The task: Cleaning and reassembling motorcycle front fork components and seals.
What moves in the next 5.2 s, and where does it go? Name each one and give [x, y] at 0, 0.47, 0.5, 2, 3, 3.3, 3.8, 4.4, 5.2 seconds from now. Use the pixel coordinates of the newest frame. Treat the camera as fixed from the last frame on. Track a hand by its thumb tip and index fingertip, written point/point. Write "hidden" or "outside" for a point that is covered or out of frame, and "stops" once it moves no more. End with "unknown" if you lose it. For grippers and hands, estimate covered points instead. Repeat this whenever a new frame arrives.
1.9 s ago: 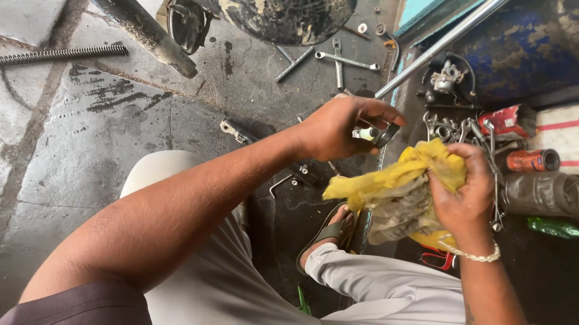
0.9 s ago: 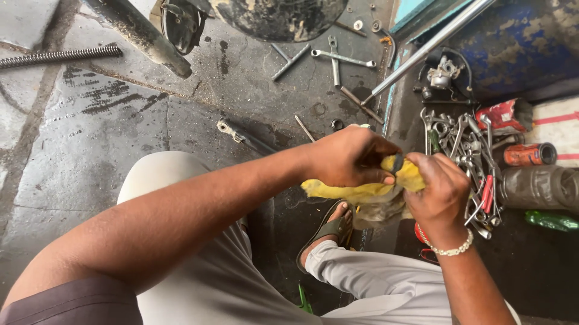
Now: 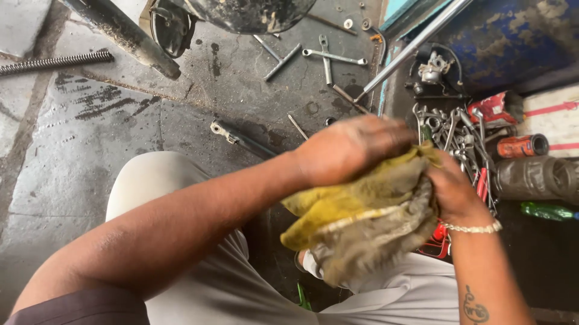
stained yellow rag: [371, 209] [405, 172] [405, 170] [400, 190] [403, 184] [399, 186] [378, 191] [360, 221] [385, 192]
black rubber fork seal ring: [390, 146] [389, 136] [390, 137] [401, 139] [391, 140] [388, 140] [389, 153] [391, 171] [379, 143]
left hand: [382, 159]/[415, 134] [379, 156]/[402, 117] [380, 157]/[402, 118] [393, 162]/[409, 121] [394, 134]/[391, 145] [390, 118]/[400, 140] [392, 135]/[389, 156] [406, 207]/[378, 166] [399, 139]/[389, 137]
right hand: [418, 167]/[402, 159] [424, 165]/[431, 152] [423, 165]/[428, 151] [475, 163]/[455, 156] [436, 160]/[444, 157] [437, 160]/[440, 151] [405, 182]/[403, 164] [396, 183]/[396, 171] [419, 162]/[427, 150]

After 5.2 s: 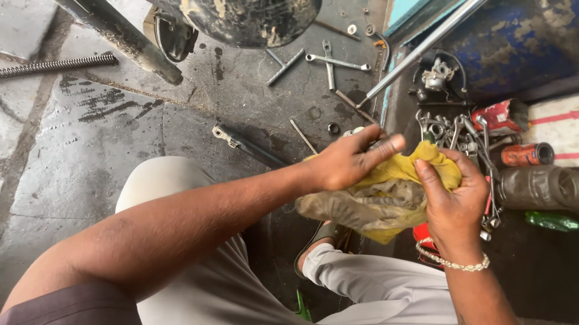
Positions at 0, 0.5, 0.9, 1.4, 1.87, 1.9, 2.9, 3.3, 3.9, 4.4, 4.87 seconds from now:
stained yellow rag: [385, 194] [394, 183] [380, 190] [378, 186] [370, 185] [368, 185] [379, 181] [366, 195] [374, 167] [355, 168] [365, 163]
black rubber fork seal ring: [377, 146] [371, 130] [379, 134] hidden hidden hidden [414, 123] [436, 122] [405, 138] [379, 152] hidden
left hand: [397, 142]/[389, 139] [373, 96]/[369, 133] [377, 101]/[376, 142] [392, 127]/[382, 154] [388, 114]/[378, 144] [382, 111]/[375, 144] [390, 113]/[381, 121] [406, 146]/[402, 136] [407, 141]/[403, 115] [392, 114]/[392, 115] [394, 116]/[403, 118]
right hand: [418, 164]/[426, 152] [463, 154]/[478, 146] [414, 158]/[417, 145] [407, 132]/[405, 143] [403, 137]/[409, 152] [398, 140]/[406, 154] [405, 140]/[415, 129] [423, 134]/[429, 130] [388, 160]/[382, 158] [379, 167]/[378, 155] [396, 156]/[391, 143]

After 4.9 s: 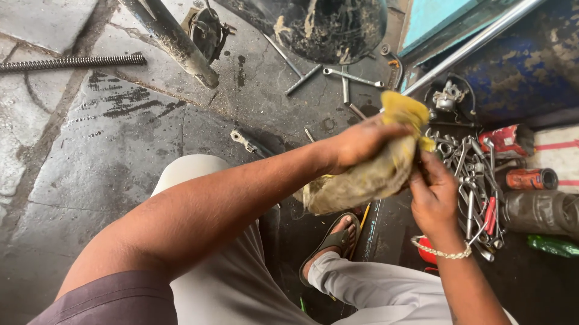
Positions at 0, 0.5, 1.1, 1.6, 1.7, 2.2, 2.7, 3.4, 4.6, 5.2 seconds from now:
stained yellow rag: [378, 170] [379, 172] [369, 172] [357, 160] [362, 165] [361, 178] [374, 178] [376, 174] [369, 159] [373, 171]
black rubber fork seal ring: hidden hidden hidden hidden hidden [393, 181] [394, 185] [395, 192] [445, 169] [446, 167]
left hand: [410, 127]/[417, 129] [404, 157]/[407, 145] [390, 141]/[390, 122] [414, 168]/[414, 163] [412, 170]/[413, 160] [398, 160]/[403, 151] [415, 156]/[420, 148] [408, 158]/[405, 145] [393, 110]/[392, 111] [398, 114]/[401, 134]
right hand: [409, 166]/[405, 152] [393, 175]/[386, 175] [391, 181]/[393, 166] [403, 185]/[395, 183] [402, 185]/[396, 184] [395, 194]/[391, 183] [405, 181]/[396, 182] [384, 202]/[388, 196] [473, 167]/[445, 179] [474, 163]/[439, 150]

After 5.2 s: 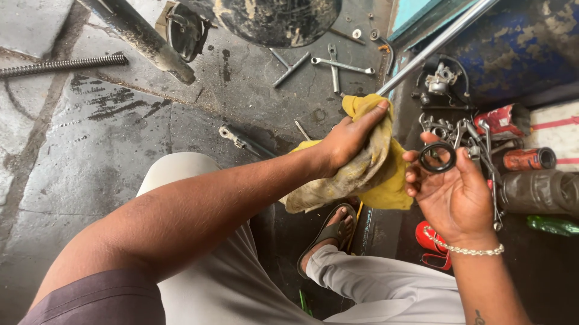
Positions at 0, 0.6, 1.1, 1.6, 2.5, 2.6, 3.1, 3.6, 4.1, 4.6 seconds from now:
stained yellow rag: [366, 164] [366, 169] [366, 190] [363, 209] [307, 239] stops
black rubber fork seal ring: [437, 157] [420, 144] [406, 158] [431, 182] [468, 218] [459, 212] [430, 186] [382, 166] [370, 166] [371, 166]
black fork outer tube: [252, 145] [252, 145] [252, 145] [252, 145] [275, 154] [271, 152] [344, 148] [365, 157] [367, 160] [370, 160]
left hand: [384, 104]/[390, 125] [393, 126]/[394, 129] [398, 165]/[405, 156] [402, 184]/[404, 163] [317, 186]/[321, 173] [313, 184]/[318, 173] [350, 162]/[350, 142] [367, 186]/[369, 156] [364, 192]/[371, 161] [368, 187]/[372, 155]
right hand: [466, 151]/[428, 140] [425, 155]/[424, 131] [412, 174]/[413, 141] [421, 187]/[421, 167] [461, 235]/[470, 198] [455, 232]/[464, 195] [428, 205]/[438, 192] [373, 184]/[381, 174] [363, 182]/[377, 145] [365, 183]/[374, 152]

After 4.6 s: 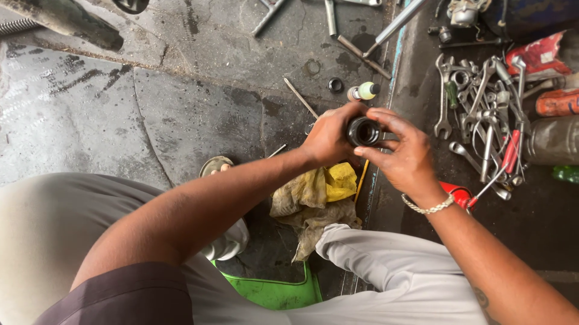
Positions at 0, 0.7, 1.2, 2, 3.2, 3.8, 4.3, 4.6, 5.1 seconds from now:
black rubber fork seal ring: [366, 132] [386, 121] [392, 131] [362, 137] [366, 134] [374, 130] [381, 127] [382, 127] [376, 133]
black fork outer tube: [357, 132] [359, 135] [356, 135] [352, 138] [353, 135] [364, 132] [373, 126] [370, 122] [367, 116]
left hand: [365, 157]/[369, 118] [374, 152]/[362, 98] [376, 151]/[362, 102] [377, 154]/[365, 103] [370, 147]/[360, 101] [367, 153]/[371, 96] [383, 160]/[400, 99] [384, 156]/[392, 110] [376, 167]/[388, 117]
right hand: [359, 153]/[370, 114] [390, 134]/[382, 117] [406, 127]/[389, 127] [370, 133]/[368, 125] [359, 145]/[368, 120] [364, 148]/[378, 112] [380, 150]/[412, 91] [431, 145]/[441, 111] [429, 128]/[448, 116]

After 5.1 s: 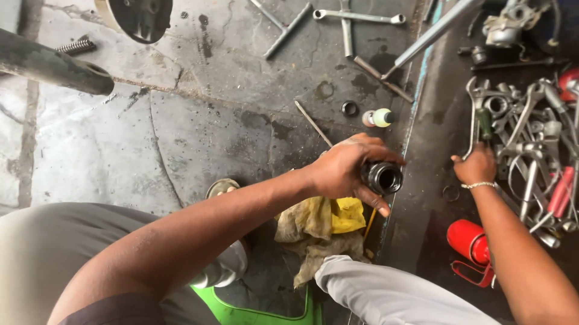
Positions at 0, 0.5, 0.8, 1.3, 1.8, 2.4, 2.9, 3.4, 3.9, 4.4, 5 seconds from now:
black rubber fork seal ring: [387, 178] [379, 179] [414, 176] [412, 169] [409, 171] [413, 181] [409, 182] [411, 178] [405, 174] [399, 157] [390, 161]
black fork outer tube: [373, 173] [366, 174] [385, 173] [379, 169] [380, 170] [382, 176] [378, 177] [381, 174] [379, 172] [388, 155] [383, 162]
large open-ended steel spanner: [473, 122] [455, 168] [499, 190] [410, 185] [410, 185] [409, 193] [424, 198] [495, 205] [500, 180] [388, 185] [407, 198]
left hand: [383, 216]/[401, 161] [383, 217]/[387, 167] [414, 210]/[410, 160] [414, 206]/[419, 151] [420, 201]/[427, 161] [415, 206]/[424, 178] [412, 207]/[421, 176] [410, 203]/[421, 172] [405, 202]/[419, 165] [408, 193]/[396, 145] [396, 184]/[394, 153]
right hand: [453, 156]/[476, 145] [442, 177]/[447, 181] [499, 222]/[499, 206] [446, 199]/[445, 173] [443, 204]/[441, 179] [454, 205]/[448, 173] [467, 208]/[466, 183] [444, 206]/[438, 178] [452, 206]/[446, 191] [423, 192]/[421, 160] [406, 201]/[427, 163]

